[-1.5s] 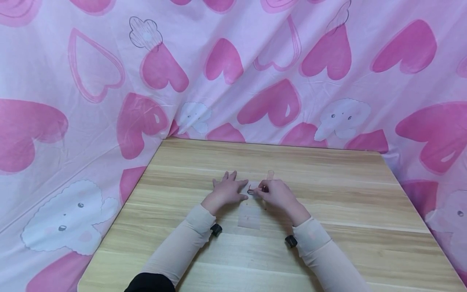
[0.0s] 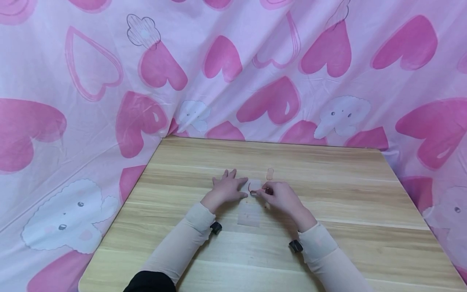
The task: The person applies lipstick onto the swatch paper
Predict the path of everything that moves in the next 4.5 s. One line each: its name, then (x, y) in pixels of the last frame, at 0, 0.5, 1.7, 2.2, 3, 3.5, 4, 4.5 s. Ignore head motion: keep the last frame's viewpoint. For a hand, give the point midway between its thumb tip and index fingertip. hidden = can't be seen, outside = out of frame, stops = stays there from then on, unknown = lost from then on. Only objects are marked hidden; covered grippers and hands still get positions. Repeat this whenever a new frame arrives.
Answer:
red lipstick in a metallic tube: (260, 192) (261, 196) (261, 203) (262, 202) (262, 203) (261, 203) (260, 206) (260, 208)
right hand: (260, 195) (263, 199) (262, 207) (263, 207) (263, 207) (261, 208) (260, 209) (260, 211)

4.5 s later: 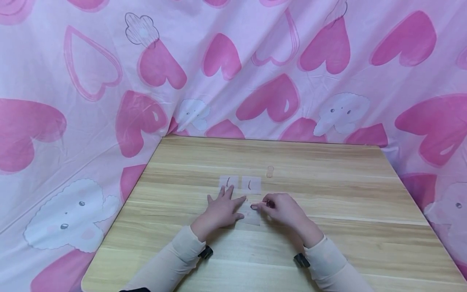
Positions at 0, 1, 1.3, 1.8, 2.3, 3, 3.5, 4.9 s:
red lipstick in a metallic tube: (260, 206) (259, 209) (259, 211) (258, 213) (258, 216) (258, 216) (258, 204) (269, 183)
right hand: (260, 209) (260, 213) (260, 214) (260, 215) (260, 219) (260, 218) (261, 207) (269, 187)

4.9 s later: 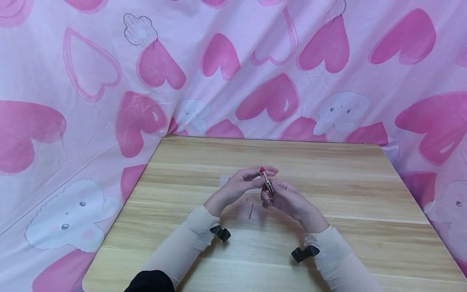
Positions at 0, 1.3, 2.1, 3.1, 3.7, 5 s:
red lipstick in a metallic tube: (268, 182) (267, 179) (266, 176) (268, 172) (273, 170) (284, 168)
left hand: (272, 179) (273, 174) (272, 170) stops
right hand: (268, 187) (268, 180) (267, 178) (268, 174) (272, 174) (283, 170)

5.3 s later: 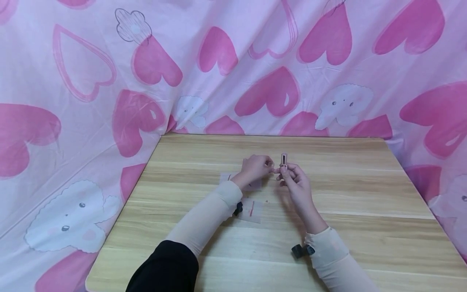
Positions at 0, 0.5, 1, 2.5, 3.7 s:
red lipstick in a metallic tube: (284, 165) (282, 166) (276, 170) (274, 171) hidden
clear pink lipstick cap: (271, 168) (270, 165) (270, 153) (273, 159) hidden
left hand: (275, 167) (273, 156) (269, 146) (276, 153) unknown
right hand: (283, 168) (280, 169) (275, 173) (273, 175) unknown

